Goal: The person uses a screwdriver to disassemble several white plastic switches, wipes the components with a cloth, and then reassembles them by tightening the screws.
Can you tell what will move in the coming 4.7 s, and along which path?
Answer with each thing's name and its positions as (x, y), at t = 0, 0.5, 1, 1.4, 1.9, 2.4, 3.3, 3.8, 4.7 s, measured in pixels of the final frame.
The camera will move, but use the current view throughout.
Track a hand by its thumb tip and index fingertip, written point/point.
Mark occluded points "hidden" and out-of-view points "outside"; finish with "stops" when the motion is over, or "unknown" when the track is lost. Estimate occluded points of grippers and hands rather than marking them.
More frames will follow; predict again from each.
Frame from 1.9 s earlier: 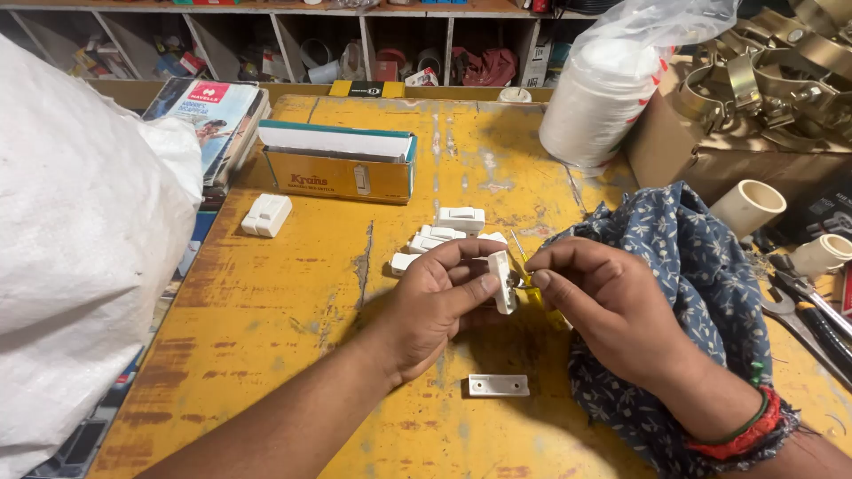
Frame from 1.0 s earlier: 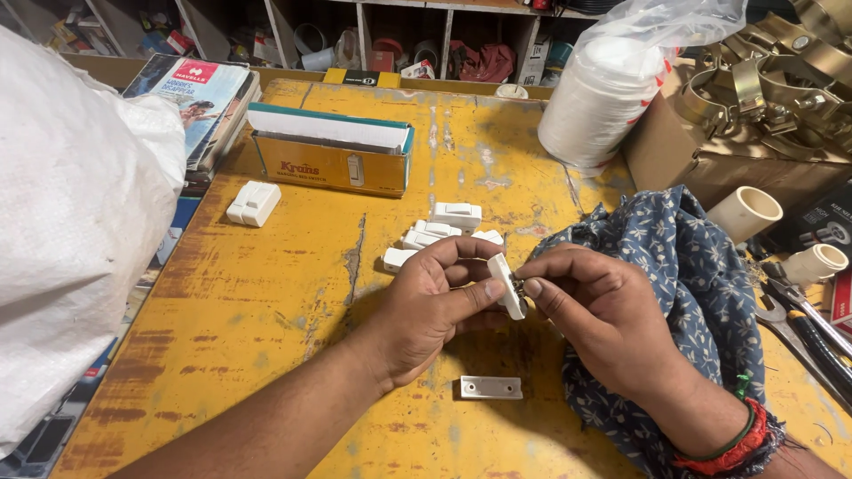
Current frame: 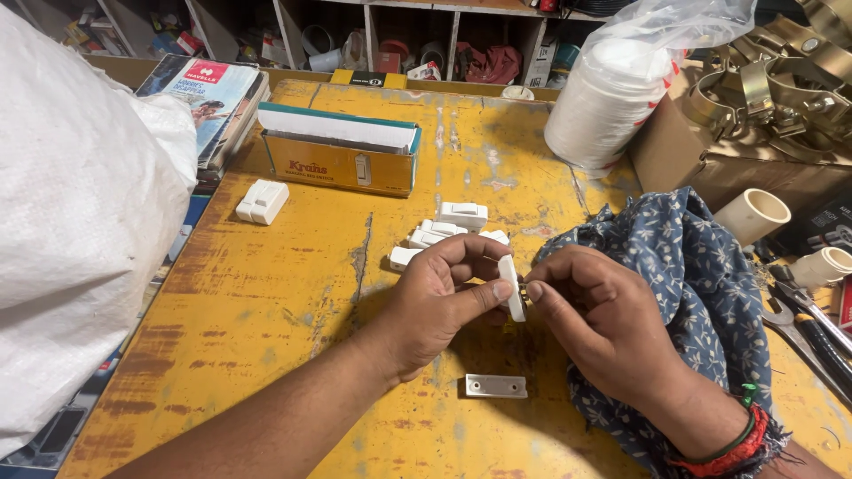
white switch body with metal terminals: (513, 287) (512, 291) (517, 297) (508, 284) (513, 289) (509, 281) (476, 248) (499, 261) (507, 273)
left hand: (508, 287)/(511, 261) (510, 289)/(514, 263) (514, 299)/(522, 268) (505, 281)/(511, 253) (510, 287)/(514, 261) (506, 280)/(512, 252) (468, 242)/(474, 219) (489, 256)/(500, 230) (504, 273)/(510, 247)
right hand: (536, 291)/(537, 291) (535, 291)/(541, 291) (533, 288)/(547, 302) (541, 286)/(541, 282) (551, 274)/(550, 290) (549, 278)/(546, 292) (497, 337)/(494, 321) (547, 285)/(534, 272) (535, 296)/(528, 288)

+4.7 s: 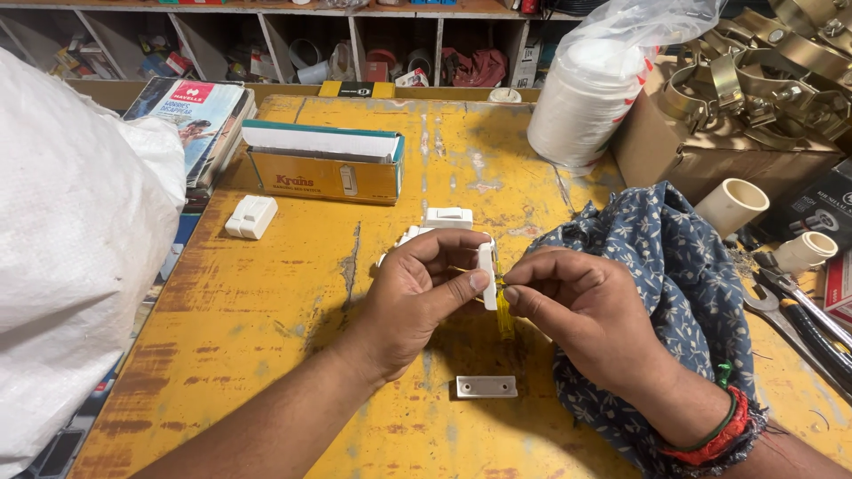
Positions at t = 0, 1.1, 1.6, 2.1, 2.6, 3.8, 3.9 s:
right hand: (516, 296)/(510, 288) (517, 297)/(509, 293) (516, 298)/(506, 296) (516, 296)/(506, 296) (514, 287)/(528, 309) (510, 299)/(515, 299) (511, 296)/(516, 301)

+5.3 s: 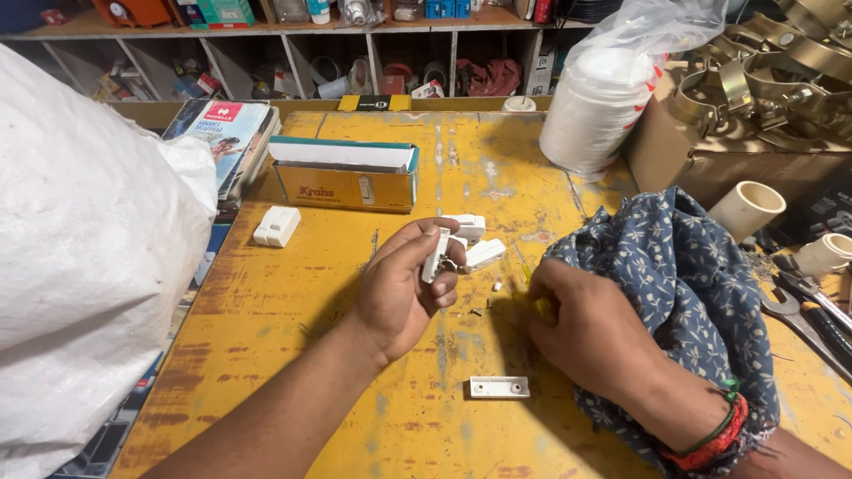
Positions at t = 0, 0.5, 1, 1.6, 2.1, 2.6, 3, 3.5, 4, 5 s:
white switch body with metal terminals: (437, 254) (435, 253) (440, 257) (447, 252) (447, 254) (442, 258) (446, 261) (450, 258) (421, 237) (458, 268)
yellow-handled screwdriver: (532, 282) (506, 303) (504, 303) (506, 303) (504, 303) (518, 293) (517, 295) (514, 295) (548, 275) (543, 275)
small white plastic piece: (497, 286) (497, 286) (497, 286) (497, 286) (497, 286) (497, 286) (497, 286) (497, 286) (497, 286) (521, 288)
left hand: (431, 233)/(451, 231) (433, 228)/(455, 224) (439, 233)/(461, 229) (446, 235)/(464, 234) (443, 236)/(463, 235) (437, 233)/(459, 232) (442, 234)/(464, 233) (447, 236)/(472, 237) (417, 215)/(433, 205) (454, 235)/(472, 238)
right hand: (533, 317)/(538, 295) (518, 323)/(504, 297) (521, 326)/(502, 302) (521, 322)/(502, 299) (520, 323)/(502, 300) (527, 309)/(520, 285) (527, 312)/(520, 288) (523, 312)/(516, 289) (555, 286)/(556, 264) (521, 294)/(511, 274)

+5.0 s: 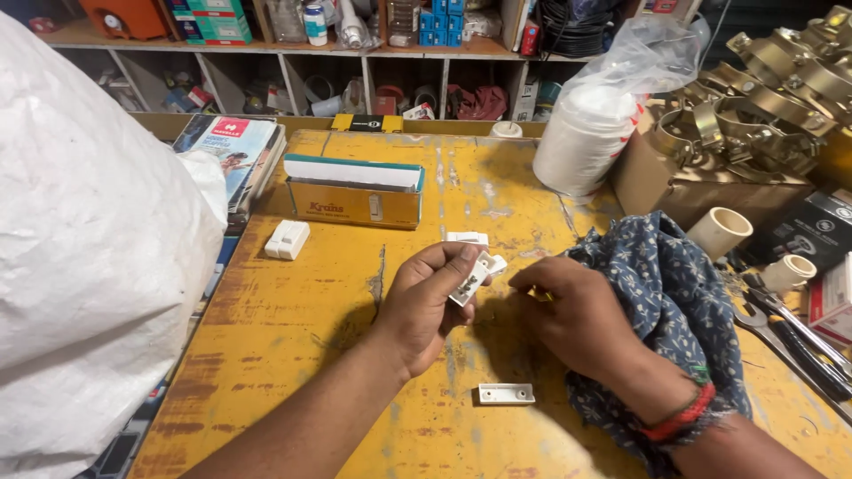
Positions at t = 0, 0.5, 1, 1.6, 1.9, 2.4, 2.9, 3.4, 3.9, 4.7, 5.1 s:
white switch body with metal terminals: (471, 279) (488, 297) (500, 314) (505, 325) (507, 329) (504, 343) (472, 294) (476, 283) (481, 286) (493, 283) (504, 293)
white switch cover with two holes: (506, 394) (506, 394) (506, 394) (506, 394) (506, 394) (506, 394) (506, 394) (518, 349) (533, 310) (526, 288) (522, 293)
small white plastic piece: (528, 299) (541, 299) (537, 295) (530, 309) (531, 312) (528, 317) hidden hidden hidden hidden hidden
left hand: (469, 249)/(483, 252) (488, 265)/(506, 272) (507, 284)/(512, 292) (513, 296)/(516, 310) (517, 302)/(524, 309) (521, 323)/(520, 318) (477, 267)/(478, 264) (473, 260)/(475, 259) (474, 264)/(475, 262) (482, 278)/(488, 272) (493, 290)/(502, 283)
right hand: (524, 304)/(516, 286) (548, 309)/(545, 295) (548, 300)/(531, 288) (540, 315)/(532, 308) (542, 319)/(534, 310) (540, 324)/(535, 313) (527, 367)/(524, 352) (527, 365)/(496, 322) (561, 304)/(549, 297) (546, 308)/(548, 293) (536, 310)/(539, 293)

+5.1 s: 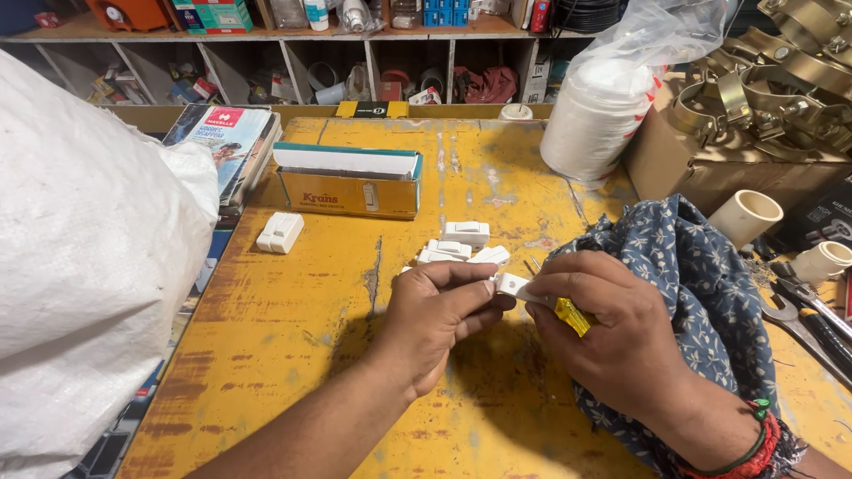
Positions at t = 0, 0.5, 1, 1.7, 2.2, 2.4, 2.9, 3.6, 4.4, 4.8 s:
white switch body with metal terminals: (501, 287) (503, 284) (502, 287) (505, 286) (507, 290) (511, 293) (543, 303) (520, 296) (517, 294) (513, 295)
white switch cover with two holes: (519, 287) (520, 282) (518, 281) (517, 281) (518, 284) (519, 286) (534, 306) (512, 301) (509, 298) (505, 298)
left hand: (488, 284)/(498, 276) (491, 287)/(499, 275) (492, 285)/(498, 274) (492, 289)/(500, 274) (507, 299)/(502, 278) (507, 300)/(507, 280) (516, 309)/(524, 274) (508, 292)/(519, 291) (499, 280)/(521, 287) (500, 285)/(513, 293)
right hand: (533, 307)/(536, 289) (536, 299)/(539, 284) (539, 299)/(535, 283) (542, 300)/(532, 282) (539, 304)/(534, 289) (539, 316)/(535, 289) (559, 308)/(527, 297) (535, 304)/(530, 285) (529, 330)/(519, 283) (526, 332)/(523, 290)

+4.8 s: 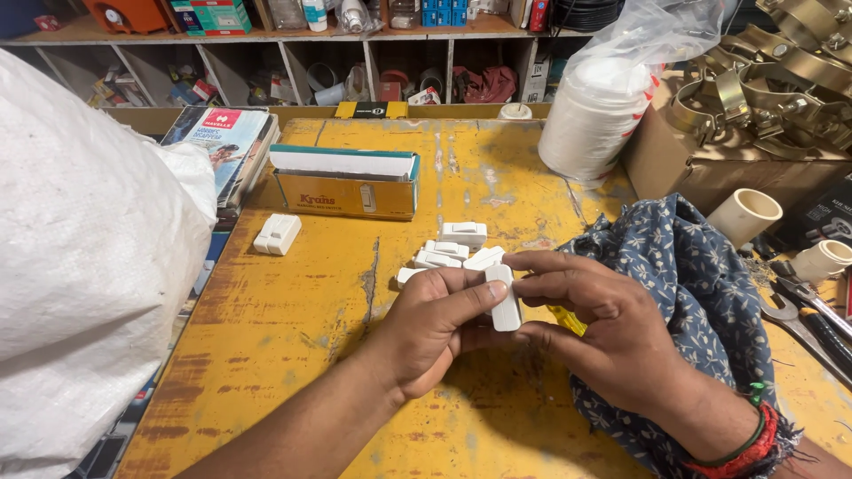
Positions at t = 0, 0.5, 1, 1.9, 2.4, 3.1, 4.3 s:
white switch body with metal terminals: (510, 295) (502, 288) (506, 286) (507, 295) (493, 296) (437, 250) (477, 287)
white switch cover with two holes: (502, 298) (494, 290) (499, 290) (512, 290) (497, 292) (440, 244) (481, 282)
left hand: (496, 286)/(510, 294) (491, 284)/(506, 280) (495, 287)/(504, 276) (508, 296)/(498, 288) (495, 293)/(485, 280) (437, 240)/(429, 231) (483, 281)/(469, 266)
right hand: (523, 332)/(519, 290) (511, 322)/(504, 290) (516, 317)/(512, 285) (516, 325)/(520, 290) (503, 329)/(523, 288) (490, 323)/(481, 311) (513, 292)/(514, 295)

